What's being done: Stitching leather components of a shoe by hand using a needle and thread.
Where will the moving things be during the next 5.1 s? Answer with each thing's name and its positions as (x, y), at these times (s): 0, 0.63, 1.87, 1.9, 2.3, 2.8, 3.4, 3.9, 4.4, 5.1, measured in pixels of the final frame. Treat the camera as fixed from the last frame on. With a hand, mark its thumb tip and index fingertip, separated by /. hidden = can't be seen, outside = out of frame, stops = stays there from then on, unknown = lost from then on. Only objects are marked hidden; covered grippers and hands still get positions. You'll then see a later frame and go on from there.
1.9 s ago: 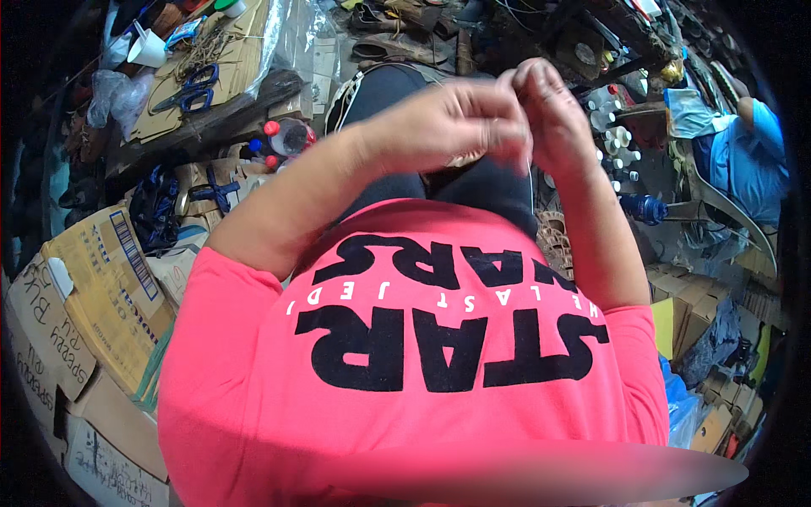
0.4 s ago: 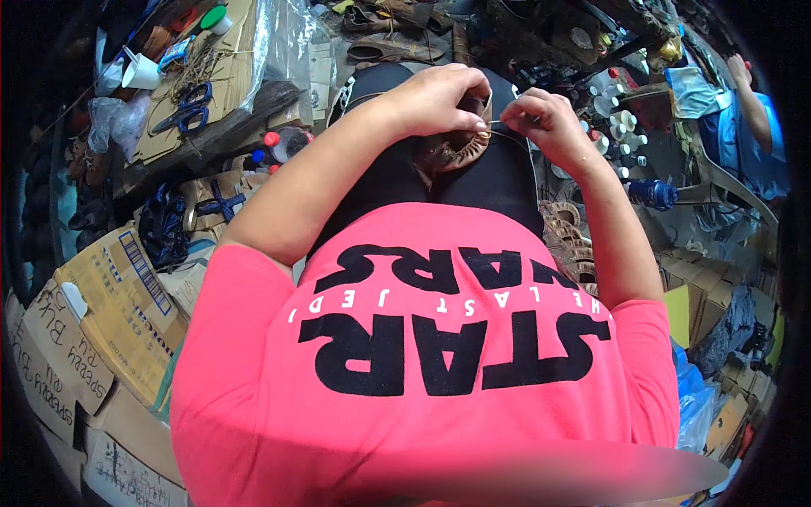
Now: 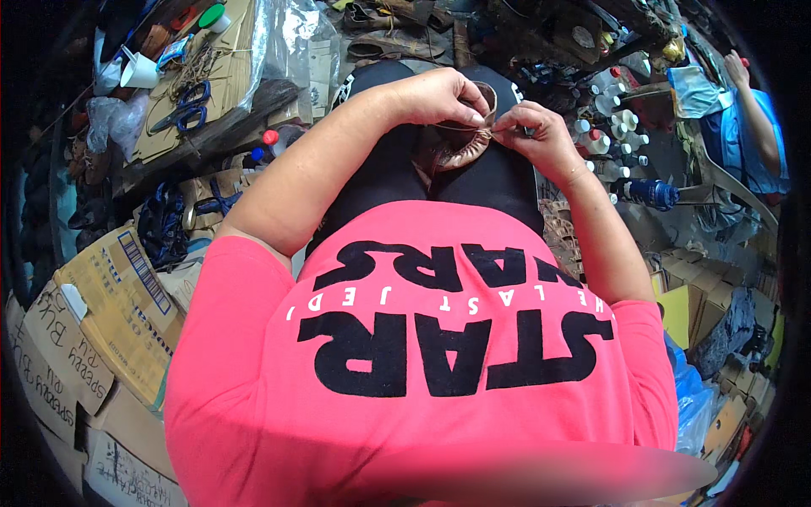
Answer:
tan stitching thread: (456, 129) (464, 129) (454, 121) (454, 121) (502, 142) (502, 142) (502, 142) (502, 142) (502, 142) (492, 132)
metal sewing needle: (492, 128) hidden hidden hidden hidden (541, 132) (503, 133) (501, 131) (504, 132) (509, 132)
left hand: (480, 124)/(480, 118) (469, 131)/(487, 125) (390, 37)/(380, 72) (384, 37)/(376, 71) (474, 113)/(471, 83) (494, 117)/(489, 109) (481, 123)/(497, 116) (481, 121)/(496, 116) (486, 123)/(497, 117) (449, 130)/(451, 119)
right hand: (500, 140)/(496, 129) (504, 137)/(496, 137) (569, 103)/(565, 134) (570, 105)/(564, 135) (531, 127)/(531, 123) (549, 156)/(562, 168) (522, 145)/(510, 131) (519, 143)/(509, 129) (516, 137)/(504, 128) (512, 152)/(521, 145)

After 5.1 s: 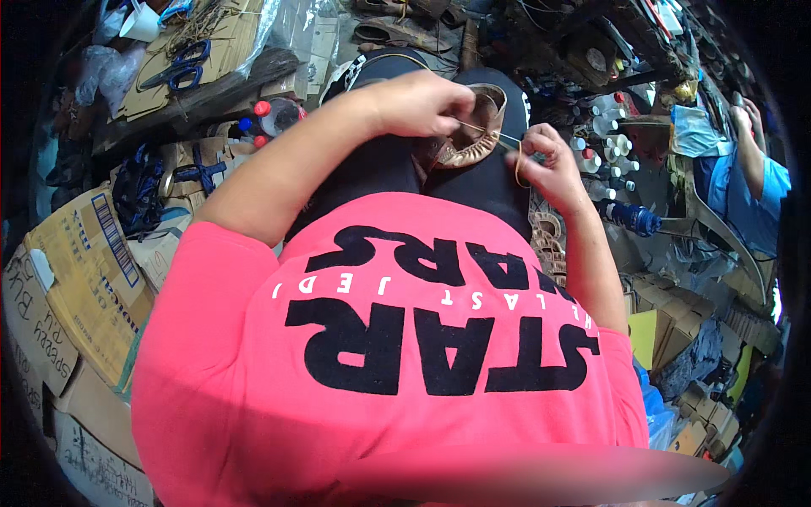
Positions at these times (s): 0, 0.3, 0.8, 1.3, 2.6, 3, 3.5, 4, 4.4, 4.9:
tan stitching thread: (499, 138) (481, 128) (479, 128) (472, 119) (479, 115) (375, 68) (374, 66) (387, 61) (489, 122) (518, 116)
metal sewing needle: (509, 139) hidden hidden hidden hidden hidden hidden hidden (511, 125) (540, 108)
left hand: (451, 128)/(455, 116) (388, 12)/(418, 33) (333, 57)/(334, 57) (438, 154)/(453, 133) (451, 107)/(467, 104) (454, 113)/(468, 114) (458, 114)/(474, 113) (483, 124)/(478, 117) (459, 115)/(460, 110) (479, 117)/(478, 111)
right hand: (509, 159)/(519, 154) (590, 114)/(575, 119) (566, 182)/(565, 163) (495, 109)/(508, 108) (514, 136)/(499, 122) (514, 134)/(498, 120) (506, 137)/(495, 123) (492, 125)/(495, 121) (512, 129)/(514, 123) (555, 106)/(561, 99)

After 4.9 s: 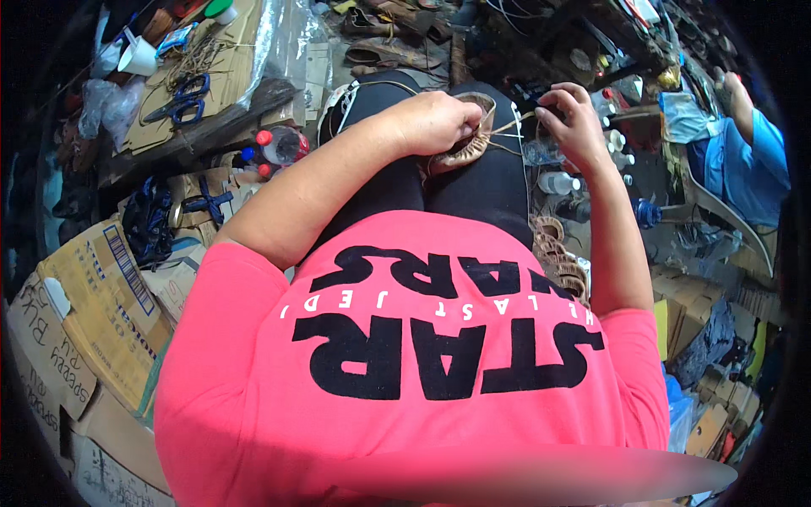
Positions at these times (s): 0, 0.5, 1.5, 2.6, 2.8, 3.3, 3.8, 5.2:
tan stitching thread: (507, 127) (464, 126) (491, 134) (499, 137) (497, 138) (453, 135) (464, 131) (425, 166)
metal sewing needle: (528, 114) (501, 134) hidden (488, 129) (485, 132) hidden hidden hidden
left hand: (471, 130)/(469, 125) (404, 120)/(407, 117) (219, 88)/(211, 66) (470, 128)/(468, 113) (476, 130)/(478, 122) (467, 135)/(482, 130) (441, 129)/(442, 106) (491, 125)/(483, 111)
right hand: (542, 110)/(548, 103) (529, 140)/(522, 137) (625, 187)/(625, 172) (505, 128)/(500, 122) (498, 136)/(492, 128) (505, 147)/(488, 139) (499, 138)/(496, 129) (496, 150)/(512, 149)

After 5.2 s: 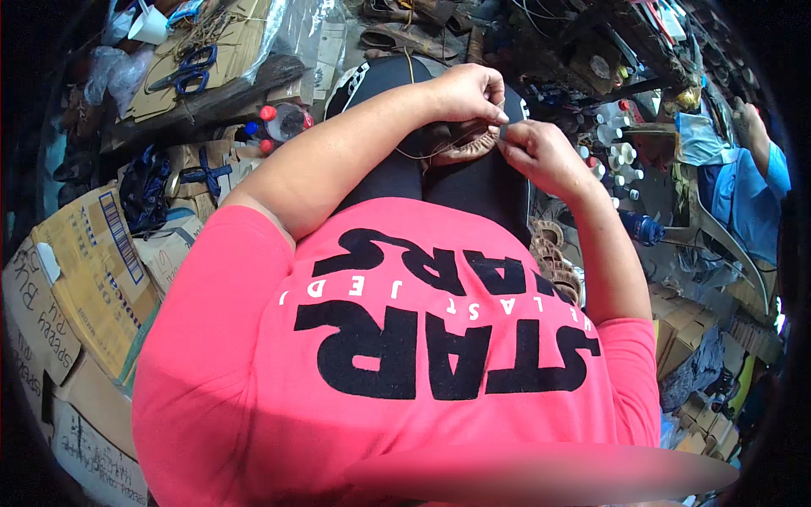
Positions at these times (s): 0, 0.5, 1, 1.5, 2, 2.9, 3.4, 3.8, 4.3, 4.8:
tan stitching thread: (428, 156) (425, 158) (422, 158) (422, 158) (422, 158) (471, 115) (367, 98) (367, 93) (371, 85) (468, 67)
metal sewing needle: hidden (551, 133) (503, 138) (500, 132) hidden hidden hidden hidden hidden (496, 127)
metal sewing needle: hidden hidden hidden hidden hidden (459, 113) (482, 122) (483, 124) (475, 122) hidden
left hand: (502, 122)/(495, 106) (499, 118)/(494, 110) (483, 125)/(502, 121) (495, 119)/(504, 118) (491, 122)/(502, 115) (430, 107)/(449, 102) (455, 113)/(474, 111) (457, 118)/(476, 116) (452, 117)/(471, 112) (468, 117)/(460, 112)
right hand: (503, 148)/(520, 149) (552, 168)/(549, 169) (527, 161)/(515, 142) (520, 145)/(508, 131) (506, 145)/(499, 131) (516, 159)/(499, 134) (529, 150)/(500, 126) (516, 144)/(497, 126) (505, 144)/(498, 126) (506, 133)/(508, 132)

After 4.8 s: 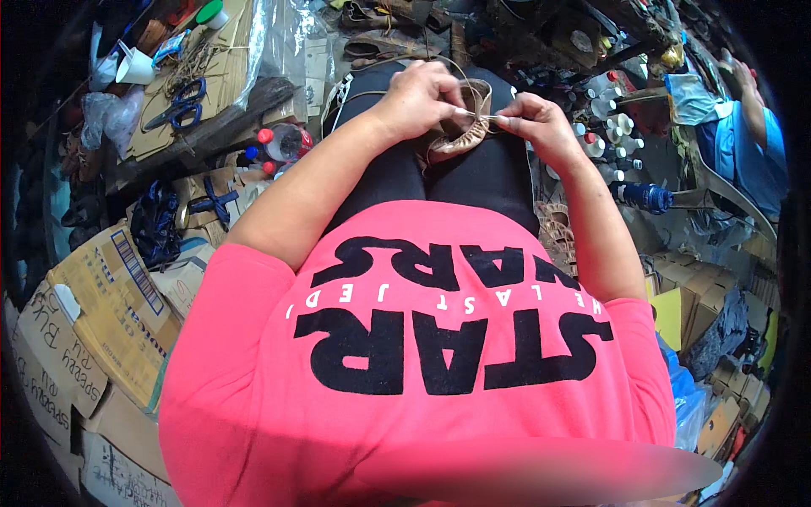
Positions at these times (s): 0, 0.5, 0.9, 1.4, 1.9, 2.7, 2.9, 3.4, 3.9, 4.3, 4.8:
tan stitching thread: (450, 63) (506, 118) (435, 148) (473, 118) (476, 118) (444, 118) (444, 118) (452, 120) (466, 132) (473, 119) (488, 119)
metal sewing needle: (488, 118) (526, 106) (526, 94) (525, 75) (516, 87) (503, 104) (500, 108) (488, 120) hidden hidden hidden
left hand: (458, 112)/(451, 109) (467, 116)/(467, 109) (464, 114)/(464, 109) (433, 57)/(432, 58) (112, 123)/(108, 120) (357, 94)/(355, 79) (473, 109)/(479, 77) (479, 117)/(481, 113) (466, 122)/(484, 116) (438, 122)/(439, 101) (397, 33)/(388, 68)
right hand: (498, 122)/(501, 121) (536, 109)/(539, 107) (496, 124)/(497, 121) (553, 68)/(536, 69) (664, 189)/(669, 176) (569, 134)/(565, 130) (516, 111)/(508, 100) (498, 126)/(498, 119) (506, 126)/(492, 124) (505, 120)/(501, 113) (564, 81)/(559, 112)

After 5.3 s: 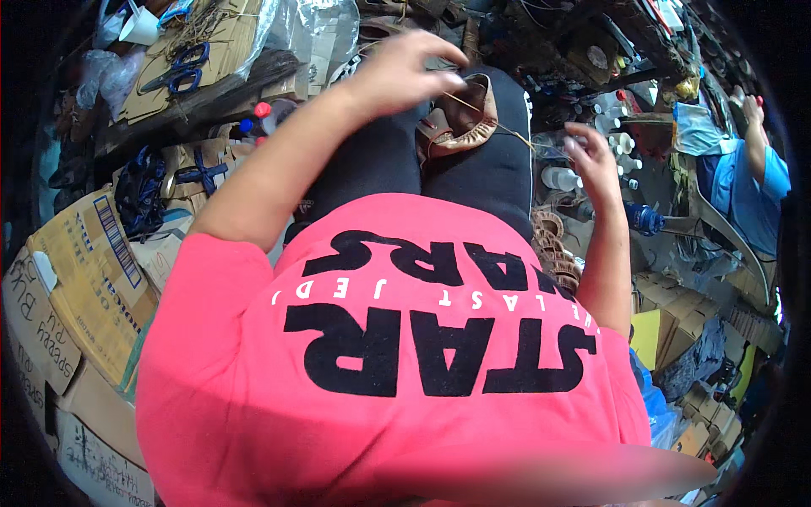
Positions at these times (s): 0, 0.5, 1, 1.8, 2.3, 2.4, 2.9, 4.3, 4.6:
tan stitching thread: (501, 128) (501, 128) (501, 128) (501, 128) (474, 107) (473, 106) (396, 53) (516, 121) (516, 111)
metal sewing needle: hidden (544, 130) (504, 123) hidden hidden hidden hidden hidden (531, 105)
left hand: (454, 82)/(459, 58) (497, 109)/(494, 101) (487, 110)/(498, 110) (492, 112)/(501, 109) (442, 107)/(460, 104) (436, 101)/(453, 94) (456, 107)/(474, 101) (477, 111)/(478, 109) (477, 112)/(475, 107)
right hand: (565, 142)/(566, 130) (549, 153)/(552, 162) (525, 138)/(515, 122) (509, 130)/(500, 120) (508, 150)/(498, 122) (510, 150)/(497, 123) (523, 129)/(501, 116) (536, 136)/(537, 139) (544, 107)/(545, 102)

